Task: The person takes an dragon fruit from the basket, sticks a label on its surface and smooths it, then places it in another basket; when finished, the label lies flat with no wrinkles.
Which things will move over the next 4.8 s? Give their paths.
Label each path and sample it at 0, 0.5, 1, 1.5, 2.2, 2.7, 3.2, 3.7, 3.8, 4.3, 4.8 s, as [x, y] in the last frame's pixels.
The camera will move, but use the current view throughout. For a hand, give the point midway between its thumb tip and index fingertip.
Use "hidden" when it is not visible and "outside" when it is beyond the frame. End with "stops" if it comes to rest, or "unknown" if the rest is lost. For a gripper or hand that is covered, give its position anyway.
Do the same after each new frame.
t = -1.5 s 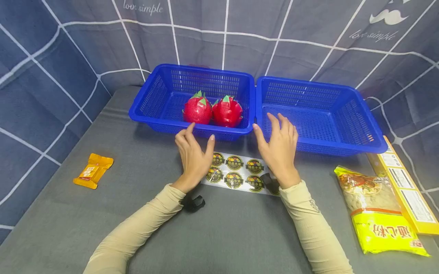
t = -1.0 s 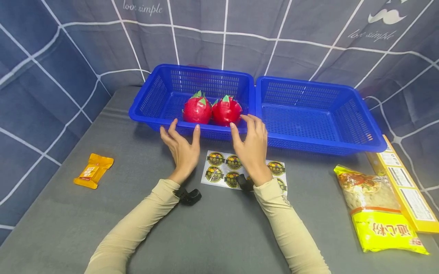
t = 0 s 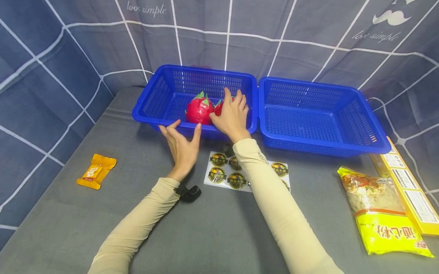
red dragon fruit with green tips: [224, 111] [224, 111] [226, 110] [226, 110] [226, 110] [227, 107] [229, 104] [235, 101] [236, 103] [233, 126] [232, 161]
right hand: [217, 99] [218, 105] [218, 108] [220, 113] [221, 112] [222, 108] [226, 105] [236, 103] [237, 106] [236, 138] [236, 180]

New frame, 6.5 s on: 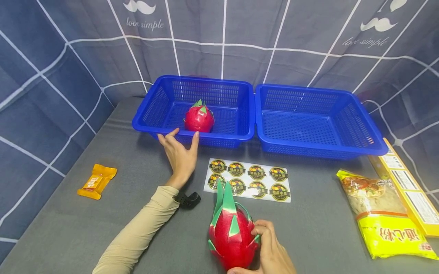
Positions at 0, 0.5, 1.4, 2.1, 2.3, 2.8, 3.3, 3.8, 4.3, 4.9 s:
left hand: [185, 132] [186, 135] [218, 171] stops
right hand: [238, 253] [237, 247] [269, 201] [261, 166] [260, 165] [257, 167] [257, 168] [258, 169] [256, 171] [258, 166]

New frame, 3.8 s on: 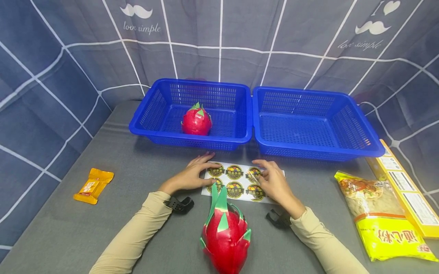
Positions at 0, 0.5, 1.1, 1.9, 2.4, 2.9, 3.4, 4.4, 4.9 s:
red dragon fruit with green tips: [226, 238] [226, 238] [226, 238] [226, 238] [227, 237] [227, 235] [232, 192] [233, 184] [236, 183]
round black and gold label: [254, 175] [254, 175] [256, 170] [257, 176] [258, 178] [259, 176] [262, 180] [250, 201] [253, 189]
white sheet of round labels: [244, 182] [244, 182] [244, 182] [244, 182] [254, 185] [279, 185] stops
right hand: [256, 171] [254, 173] [255, 168] [252, 174] [252, 176] [256, 173] [258, 175] [241, 194] [250, 181]

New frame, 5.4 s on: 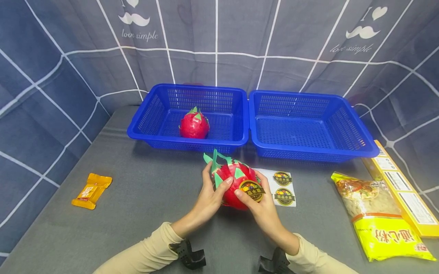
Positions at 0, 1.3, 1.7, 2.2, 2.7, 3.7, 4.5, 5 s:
red dragon fruit with green tips: [237, 184] [236, 184] [237, 187] [238, 191] [243, 203] [247, 203] [276, 179] [291, 137]
round black and gold label: [251, 191] [245, 186] [247, 193] [247, 199] [252, 221] [253, 226] [280, 204] [292, 156]
left hand: [221, 170] [218, 169] [221, 170] [224, 172] [236, 183] [240, 187] [241, 183] [256, 153]
right hand: [243, 182] [250, 174] [246, 176] [244, 176] [247, 192] [250, 202] [280, 178] [295, 132]

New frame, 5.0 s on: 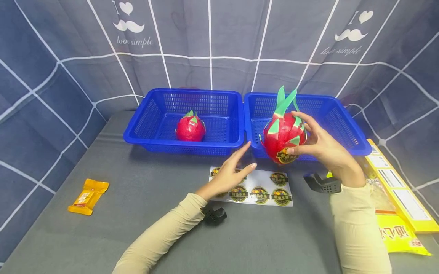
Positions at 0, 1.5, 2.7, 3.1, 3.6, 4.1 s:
red dragon fruit with green tips: [284, 137] [267, 132] stops
round black and gold label: [286, 155] [268, 138] [276, 134] stops
left hand: [252, 154] [259, 141] [242, 162] [184, 158] [163, 140] [167, 141]
right hand: [288, 132] [268, 122] [271, 111] [252, 125] [218, 154] [204, 157]

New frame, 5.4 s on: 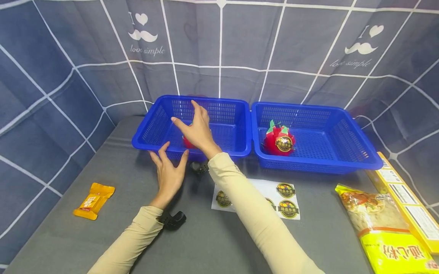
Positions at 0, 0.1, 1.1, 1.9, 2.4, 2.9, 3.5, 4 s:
red dragon fruit with green tips: [192, 138] [192, 138] [198, 134] [198, 135] [197, 132] [194, 127] [199, 127] [207, 144]
right hand: [181, 108] [181, 108] [197, 123] [191, 127] [190, 126] [193, 118] [205, 118] [216, 137]

